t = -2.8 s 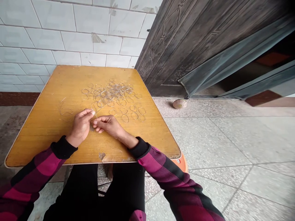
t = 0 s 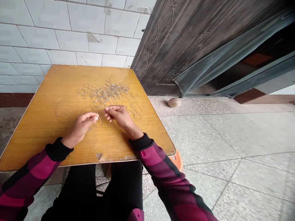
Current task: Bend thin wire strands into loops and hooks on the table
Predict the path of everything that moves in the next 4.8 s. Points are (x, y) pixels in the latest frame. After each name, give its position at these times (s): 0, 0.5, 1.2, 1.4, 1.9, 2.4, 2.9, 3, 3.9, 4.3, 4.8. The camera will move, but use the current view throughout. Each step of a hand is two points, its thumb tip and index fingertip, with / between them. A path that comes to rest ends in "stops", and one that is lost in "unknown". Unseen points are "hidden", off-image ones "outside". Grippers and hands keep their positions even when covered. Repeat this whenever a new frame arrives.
left hand: (98, 117)/(99, 117) (99, 120)/(98, 123) (98, 120)/(98, 124) (99, 121)/(98, 125) (98, 121)/(98, 124) (98, 121)/(98, 125) (95, 116)/(95, 118) (94, 115)/(94, 117) (94, 116)/(95, 113) (93, 121)/(95, 121) (92, 121)/(94, 123)
right hand: (105, 108)/(105, 114) (104, 110)/(101, 109) (106, 112)/(96, 114) (108, 114)/(97, 114) (108, 113)/(98, 113) (108, 114)/(98, 113) (107, 108)/(105, 104) (105, 108)/(104, 106) (98, 118)/(99, 119) (96, 125)/(97, 125) (95, 126)/(96, 126)

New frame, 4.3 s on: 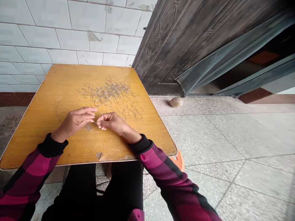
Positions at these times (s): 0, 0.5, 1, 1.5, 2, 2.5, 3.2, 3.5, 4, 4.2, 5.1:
thin silver wire strand: (98, 116) (97, 119) (96, 122) (94, 126) (94, 125) (94, 124) (96, 122) (98, 119) (102, 117) stops
left hand: (93, 120)/(95, 120) (92, 121)/(95, 122) (95, 121)/(97, 121) (94, 116)/(99, 113) (94, 116)/(97, 113) (96, 116)/(98, 112) (98, 114)/(101, 113) (95, 111)/(98, 108) (101, 121)/(100, 120) (100, 120)/(99, 113) (101, 121)/(99, 119)
right hand: (96, 124)/(97, 124) (95, 125)/(97, 126) (96, 124)/(97, 125) (95, 127)/(97, 128) (95, 126)/(98, 128) (96, 127)/(97, 127) (97, 125)/(98, 126) (98, 118)/(100, 120) (102, 110)/(104, 112) stops

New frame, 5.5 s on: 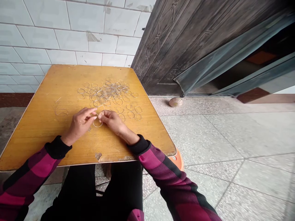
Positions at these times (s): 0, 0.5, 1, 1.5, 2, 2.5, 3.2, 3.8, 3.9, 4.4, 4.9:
thin silver wire strand: (98, 119) (99, 118) (98, 117) (102, 116) (102, 116) (130, 121) hidden hidden hidden hidden hidden
thin silver wire strand: (56, 108) (56, 108) (56, 108) (56, 108) (56, 108) (56, 108) (56, 108) (56, 108) (56, 108) (63, 112) (56, 113)
left hand: (95, 116)/(97, 111) (96, 120)/(99, 114) (95, 119)/(98, 112) (94, 118)/(100, 111) (95, 120)/(97, 110) (93, 119)/(97, 109) (70, 101)/(68, 94) (56, 96)/(56, 91) (50, 98)/(51, 94) (63, 119)/(63, 123) (54, 112)/(54, 115)
right hand: (97, 116)/(99, 119) (97, 116)/(99, 119) (98, 117)/(99, 118) (103, 109)/(105, 113) (106, 108)/(108, 112) (136, 111)/(138, 115) (102, 109)/(104, 113) (107, 106)/(108, 110) (106, 107)/(107, 110) (104, 111)/(104, 113) (104, 111)/(104, 113)

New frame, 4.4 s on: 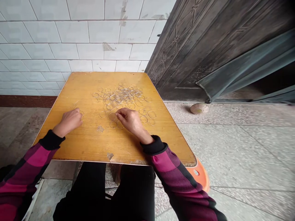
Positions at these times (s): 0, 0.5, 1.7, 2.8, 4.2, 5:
thin silver wire strand: (80, 113) (77, 114) (98, 109) (107, 116) (106, 119) (110, 125)
left hand: (79, 120)/(79, 123) (74, 113)/(74, 115) (91, 103)/(89, 101) (104, 115)/(103, 117) stops
right hand: (117, 114)/(117, 116) (117, 114)/(117, 116) (113, 116)/(111, 113) (112, 114)/(111, 115) (111, 116)/(107, 115) (109, 124)/(101, 117)

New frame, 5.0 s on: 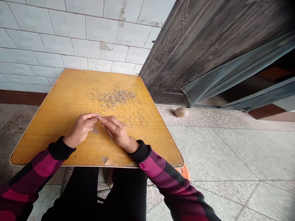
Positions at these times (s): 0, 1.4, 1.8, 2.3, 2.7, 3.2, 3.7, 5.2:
thin silver wire strand: (107, 127) (98, 119) (103, 121) (103, 125) (103, 124) (103, 125) (102, 126) (106, 124)
left hand: (101, 118)/(100, 118) (98, 113)/(94, 117) (100, 116)/(99, 120) (101, 120)/(101, 124) (100, 124)/(101, 127) (101, 125)/(102, 129) (99, 126)/(99, 132) (101, 124)/(101, 128)
right hand: (105, 126)/(97, 118) (104, 126)/(102, 123) (111, 113)/(107, 111) (108, 119)/(106, 109) (109, 124)/(103, 116) (108, 126)/(105, 123) (107, 128)/(105, 129) (108, 120)/(107, 120)

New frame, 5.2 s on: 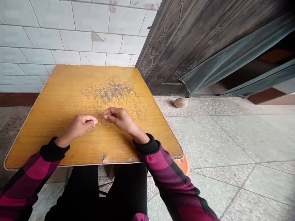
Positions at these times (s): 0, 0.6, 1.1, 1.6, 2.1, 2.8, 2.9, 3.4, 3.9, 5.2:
thin silver wire strand: (101, 122) (101, 124) (101, 126) (101, 125) (96, 118) (95, 119) (96, 120) (94, 119) (99, 126) (92, 116)
left hand: (97, 121)/(97, 126) (99, 124)/(97, 130) (101, 126)/(97, 132) (100, 125)/(97, 131) (95, 117)/(94, 122) (95, 116)/(95, 121) (95, 116)/(95, 121) (94, 117)/(94, 121) (101, 126)/(98, 131) (91, 113)/(89, 116)
right hand: (104, 117)/(103, 117) (103, 116)/(103, 120) (102, 116)/(101, 120) (102, 116)/(101, 119) (104, 110)/(104, 114) (97, 119)/(100, 120) (97, 120)/(100, 120) (99, 116)/(100, 119) (97, 120)/(100, 121) (93, 123)/(96, 113)

